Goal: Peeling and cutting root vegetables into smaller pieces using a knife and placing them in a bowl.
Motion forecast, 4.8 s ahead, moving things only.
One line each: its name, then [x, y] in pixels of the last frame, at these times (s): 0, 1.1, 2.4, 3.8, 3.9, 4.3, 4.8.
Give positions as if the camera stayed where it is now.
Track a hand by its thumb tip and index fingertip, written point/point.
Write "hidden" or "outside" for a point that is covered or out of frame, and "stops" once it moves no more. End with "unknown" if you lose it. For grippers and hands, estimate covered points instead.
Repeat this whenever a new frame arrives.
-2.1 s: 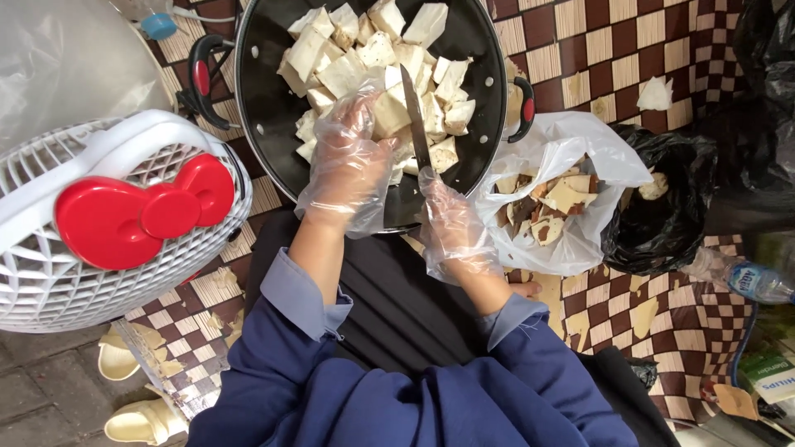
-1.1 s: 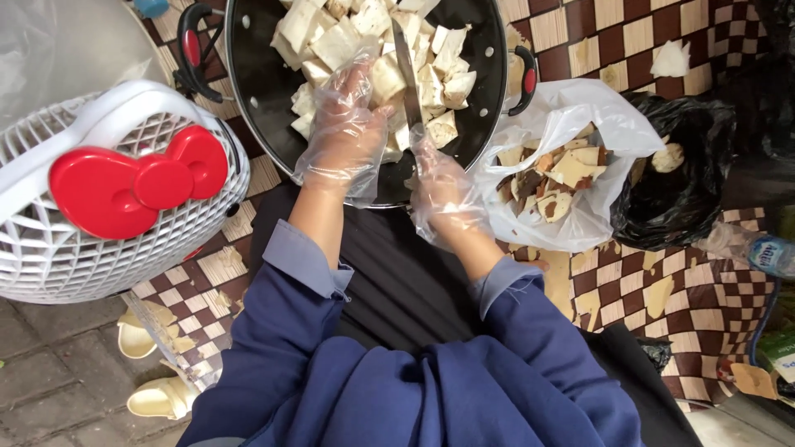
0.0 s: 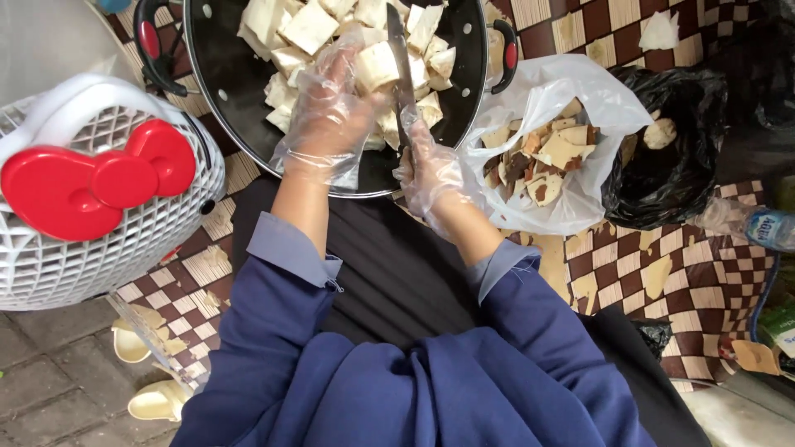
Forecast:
kitchen knife: [402, 72] [408, 73] [401, 85] [394, 43] [366, 72] [369, 71] [374, 74]
peeled cassava chunk: [376, 66] [376, 68] [383, 79] [365, 62] [339, 52] [328, 40] [336, 45]
left hand: [377, 101]/[361, 47] [361, 97]/[352, 51] [357, 102]/[356, 57] [370, 88]/[343, 47] [352, 76]/[325, 46] [333, 77]/[312, 24] [344, 75]/[325, 20]
right hand: [421, 117]/[407, 171] [432, 94]/[456, 156] [421, 127]/[407, 167] [405, 120]/[394, 167] [391, 138]/[378, 192] [400, 137]/[397, 177] [398, 136]/[398, 185]

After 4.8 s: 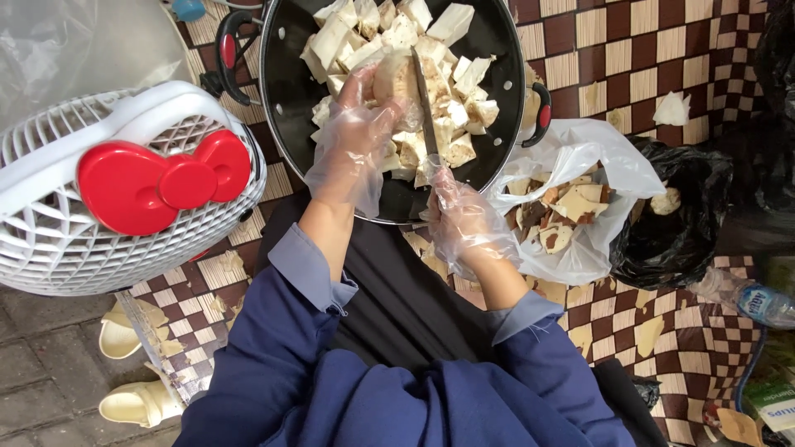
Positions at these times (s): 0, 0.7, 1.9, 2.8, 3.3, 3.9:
kitchen knife: [425, 112] [425, 123] [431, 121] [446, 111] [461, 110] [474, 72]
peeled cassava chunk: [396, 82] [403, 95] [408, 98] [382, 74] [410, 75] [452, 127]
left hand: [400, 109]/[389, 59] [405, 98]/[406, 88] [408, 104]/[411, 116] [388, 80]/[359, 52] [397, 93]/[390, 57] [440, 101]/[442, 100]
right hand: [440, 169]/[430, 213] [437, 176]/[430, 216] [442, 174]/[432, 207] [447, 163]/[434, 200] [450, 184]/[473, 155] [442, 130]/[470, 102]

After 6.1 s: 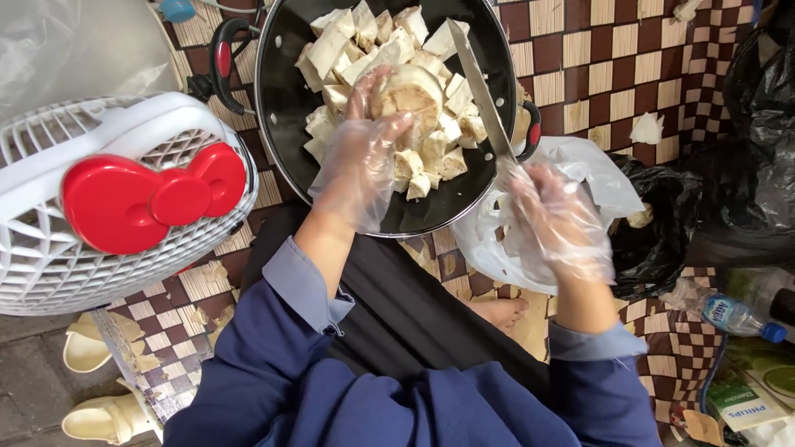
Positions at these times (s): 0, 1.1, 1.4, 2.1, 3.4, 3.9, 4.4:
kitchen knife: [482, 97] [479, 173] [478, 165] [470, 176] [434, 151] [433, 150] [439, 128]
peeled cassava chunk: [407, 99] [429, 114] [432, 114] [420, 111] [411, 120] [426, 121] [429, 112]
left hand: [410, 120]/[392, 76] [424, 155]/[423, 78] [422, 156]/[429, 79] [418, 145]/[415, 79] [404, 110]/[388, 90] [416, 109]/[415, 118] [428, 98]/[430, 114]
right hand: [510, 184]/[505, 177] [540, 225]/[544, 220] [540, 222]/[545, 217] [517, 230]/[512, 240] [466, 215]/[459, 208] [475, 199]/[465, 193] [452, 198]/[446, 195]

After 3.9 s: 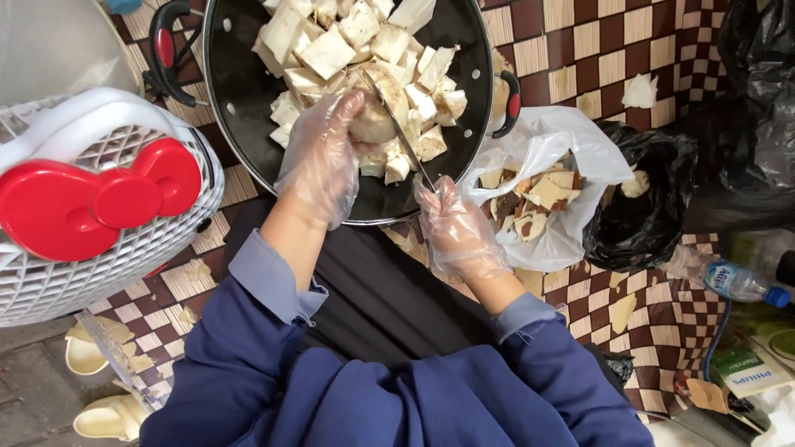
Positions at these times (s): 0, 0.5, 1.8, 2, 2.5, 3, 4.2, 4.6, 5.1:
kitchen knife: [401, 134] [399, 111] [372, 77] [353, 84] [403, 63] [396, 78] [403, 112] [389, 104] [396, 85]
peeled cassava chunk: [375, 106] [369, 96] [343, 80] [343, 94] [369, 66] [355, 87] [371, 109] [386, 110] [385, 95]
left hand: [360, 93]/[364, 103] [362, 81]/[375, 97] [329, 74]/[347, 103] [305, 80]/[353, 72] [338, 74]/[373, 68] [350, 91]/[374, 106] [396, 111]/[370, 79] [364, 97]/[397, 101] [384, 123]/[366, 60]
right hand: [450, 182]/[439, 177] [418, 184]/[414, 182] [393, 169]/[384, 153] [371, 175]/[375, 168] [413, 166]/[410, 131] [414, 185]/[405, 158] [410, 194]/[403, 191] [396, 187]/[385, 197] [413, 168]/[404, 196]

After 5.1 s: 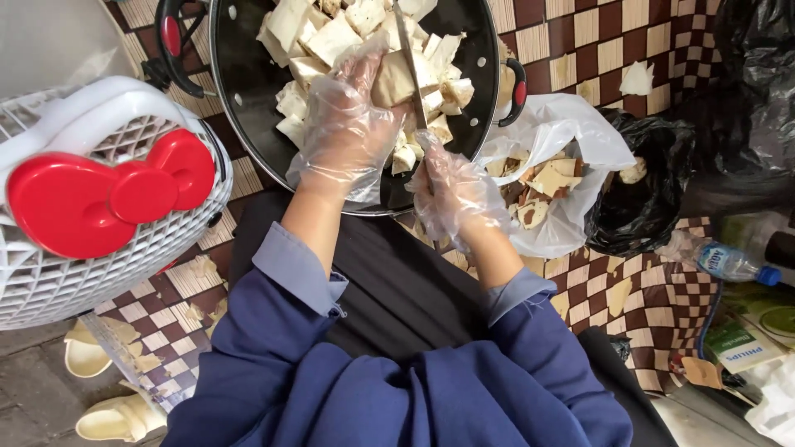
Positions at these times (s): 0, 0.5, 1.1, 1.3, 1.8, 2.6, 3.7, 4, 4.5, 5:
kitchen knife: [411, 68] [423, 68] [429, 57] [455, 55] [447, 46] [467, 46] [490, 45] [489, 47] [507, 58] [502, 63]
peeled cassava chunk: [400, 79] [407, 88] [409, 90] [419, 84] [416, 101] [415, 103] [410, 115] [396, 106] [431, 235] hidden
left hand: [398, 108]/[382, 42] [419, 109]/[387, 64] [404, 93]/[398, 64] [402, 87]/[393, 62] [403, 82]/[395, 83] [379, 125]/[397, 75] [404, 118]/[404, 62] [371, 69]/[396, 74] [411, 142]/[429, 157] [401, 162]/[425, 170]
right hand: [428, 153]/[418, 182] [447, 140]/[437, 139] [444, 136]/[433, 121] [461, 129]/[457, 97] [418, 125]/[430, 110] [426, 127]/[439, 115] [478, 147]/[442, 98] [473, 153]/[446, 110] [495, 151]/[466, 152] [493, 136]/[469, 143]

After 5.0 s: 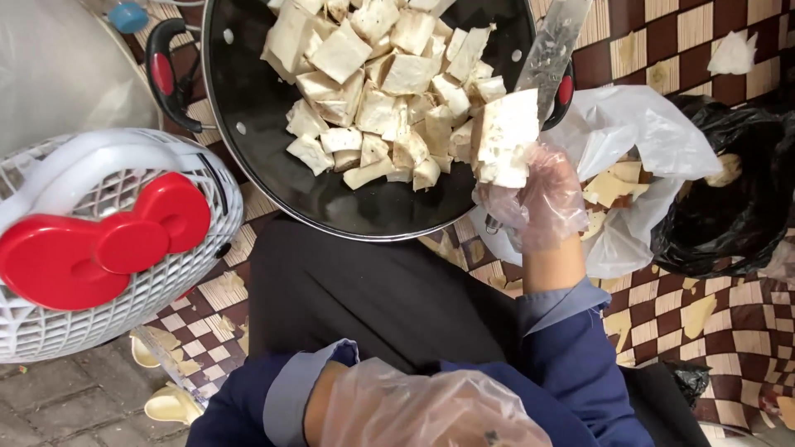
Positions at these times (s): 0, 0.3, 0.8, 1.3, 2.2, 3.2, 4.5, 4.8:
kitchen knife: [550, 52] [544, 51] [546, 56] [689, 104] [784, 236] [712, 260] outside [794, 349]
peeled cassava chunk: hidden hidden hidden [454, 145] [519, 247] hidden hidden hidden
split half of peeled cassava: [507, 137] [504, 137] [520, 140] [646, 189] hidden hidden hidden hidden
left hand: [407, 196]/[445, 195] [402, 187]/[443, 184] [404, 224]/[466, 210] [422, 117]/[462, 111] [522, 219]/[536, 209] [556, 224]/[569, 186] [657, 160]/[691, 137] [675, 140]/[671, 143]
right hand: [536, 146]/[505, 156] [527, 151]/[501, 146] [551, 149]/[522, 137] [676, 201]/[674, 191] [759, 313]/[732, 295] [693, 339]/[685, 300] [766, 379]/[763, 379] [745, 372]/[740, 371]

